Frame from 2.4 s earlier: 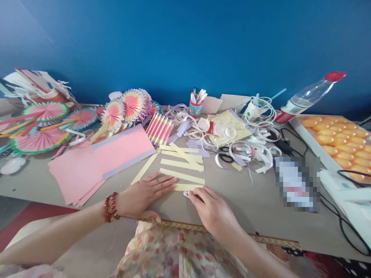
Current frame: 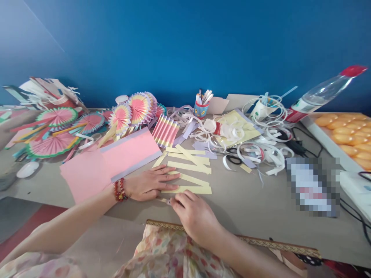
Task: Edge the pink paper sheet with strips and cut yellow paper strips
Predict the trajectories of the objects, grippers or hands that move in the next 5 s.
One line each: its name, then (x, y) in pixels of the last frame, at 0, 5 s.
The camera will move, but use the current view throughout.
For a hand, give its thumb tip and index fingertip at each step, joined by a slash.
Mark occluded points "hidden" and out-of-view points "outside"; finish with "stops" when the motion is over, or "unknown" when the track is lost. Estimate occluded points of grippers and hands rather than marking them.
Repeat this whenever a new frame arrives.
left hand: (162, 195)/(179, 189) (107, 149)/(99, 145)

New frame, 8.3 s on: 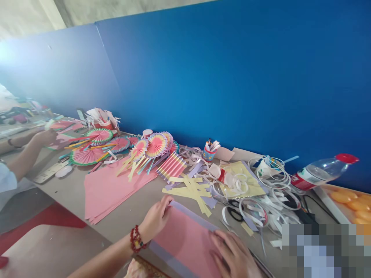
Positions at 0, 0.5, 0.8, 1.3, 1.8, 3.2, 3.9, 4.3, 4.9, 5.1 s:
pink sheet with purple edges: (187, 239) (191, 236) (191, 235) (193, 238) (191, 240) (192, 238) (196, 239) stops
yellow paper strip: hidden hidden hidden hidden hidden (204, 204) (209, 223) (207, 219) (203, 201) (206, 198)
left hand: (170, 207)/(173, 205) (171, 212)/(181, 203) (182, 227)/(185, 212) (174, 228)/(183, 208) (163, 216)/(173, 206) (201, 199)/(201, 202) (210, 220)/(210, 223) (193, 211)/(187, 214) (184, 191)/(184, 191) (182, 186)/(185, 188)

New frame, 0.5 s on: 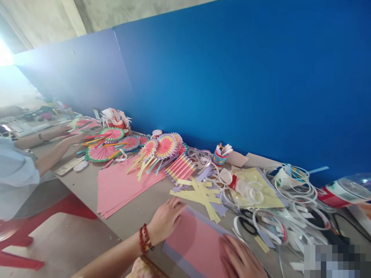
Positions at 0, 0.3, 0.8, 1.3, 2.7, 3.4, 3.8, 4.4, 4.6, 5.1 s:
yellow paper strip: hidden hidden hidden hidden (213, 210) (218, 232) (216, 227) (213, 208) (215, 205) (218, 210)
left hand: (178, 215)/(188, 207) (189, 232)/(193, 217) (181, 232)/(191, 213) (170, 219)/(180, 210) (210, 205)/(210, 208) (220, 229)/(220, 232) (201, 217)/(195, 220) (192, 195)/(193, 195) (191, 190)/(193, 192) (198, 196)/(195, 195)

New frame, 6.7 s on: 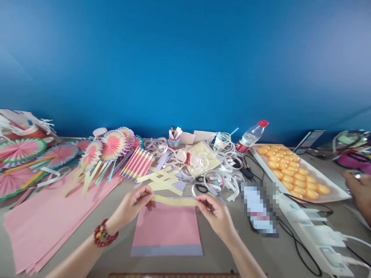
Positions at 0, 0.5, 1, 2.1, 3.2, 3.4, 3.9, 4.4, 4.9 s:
roll of white double-sided tape: (214, 181) (214, 181) (216, 182) (185, 206) (170, 221) (172, 222) (165, 232) (164, 218) (180, 208)
yellow paper strip: (174, 202) (162, 188) (162, 188) hidden hidden hidden hidden hidden hidden
right hand: (198, 202)/(195, 201) (226, 196)/(222, 195) (232, 191)/(222, 187) (201, 212)/(197, 214) (179, 236)/(175, 239) (178, 237)/(175, 240) (164, 250)/(167, 251) (160, 231)/(162, 233) (183, 215)/(185, 218)

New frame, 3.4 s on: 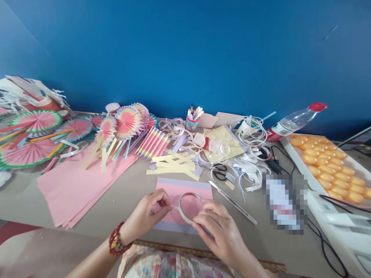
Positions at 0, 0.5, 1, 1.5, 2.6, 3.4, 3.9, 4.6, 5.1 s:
roll of white double-sided tape: (192, 208) (183, 214) (183, 203) (202, 196) (209, 185) stops
left hand: (170, 206)/(166, 210) (158, 209)/(161, 213) (148, 199)/(144, 207) (142, 193)/(141, 199) (140, 190)/(142, 192) stops
right hand: (199, 223)/(196, 226) (182, 230)/(185, 232) (180, 215)/(182, 217) (204, 202)/(206, 206) (204, 192)/(203, 197) stops

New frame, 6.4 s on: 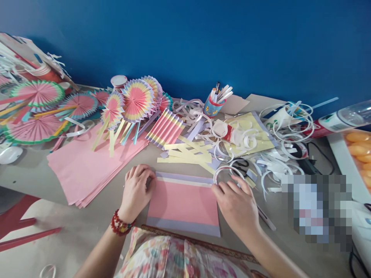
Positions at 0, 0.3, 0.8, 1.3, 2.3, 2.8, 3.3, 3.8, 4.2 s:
roll of white double-sided tape: (228, 179) (229, 179) (230, 180) (231, 180) (233, 182) (234, 183) (254, 184) (243, 196) (231, 193)
left hand: (151, 178)/(154, 179) (151, 178)/(152, 178) (150, 178)/(152, 176) (194, 206)/(202, 200) (206, 211)/(213, 196) (210, 225)/(215, 195) (208, 224)/(213, 195) (232, 210)/(227, 199) (221, 202)/(215, 204)
right hand: (222, 189)/(216, 193) (224, 186)/(217, 186) (223, 185)/(217, 183) (222, 186)/(216, 184) (226, 188)/(225, 193) (227, 191)/(225, 194) (244, 195)/(241, 195) (238, 209)/(241, 214) (227, 213)/(229, 212)

